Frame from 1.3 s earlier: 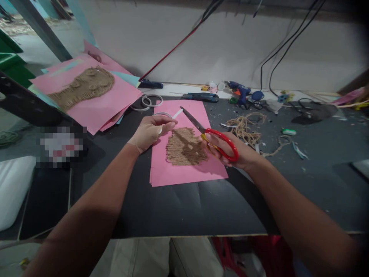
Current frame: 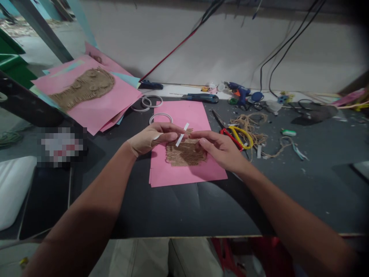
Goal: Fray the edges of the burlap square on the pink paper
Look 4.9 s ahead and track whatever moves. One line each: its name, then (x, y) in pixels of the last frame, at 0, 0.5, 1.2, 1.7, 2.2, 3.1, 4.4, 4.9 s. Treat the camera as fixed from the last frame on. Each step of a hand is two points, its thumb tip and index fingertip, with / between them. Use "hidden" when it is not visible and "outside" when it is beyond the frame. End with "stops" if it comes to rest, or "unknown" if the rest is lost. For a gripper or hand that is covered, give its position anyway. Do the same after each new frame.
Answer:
short white tape strip: (182, 135) (186, 140) (188, 136) (194, 148) (178, 149) (172, 133) (162, 149) (163, 149)
left hand: (180, 137)/(184, 134) (184, 144)/(189, 139) (187, 144)/(189, 139) (175, 123)/(175, 125) (170, 120)/(171, 122) (168, 124)/(172, 128) (167, 139)/(164, 142) (163, 141)/(163, 142)
right hand: (198, 141)/(189, 137) (195, 145)/(188, 136) (198, 142)/(189, 134) (194, 147)/(194, 141) (178, 152)/(174, 132) (171, 143)/(171, 125) (170, 163)/(163, 164) (167, 162)/(166, 163)

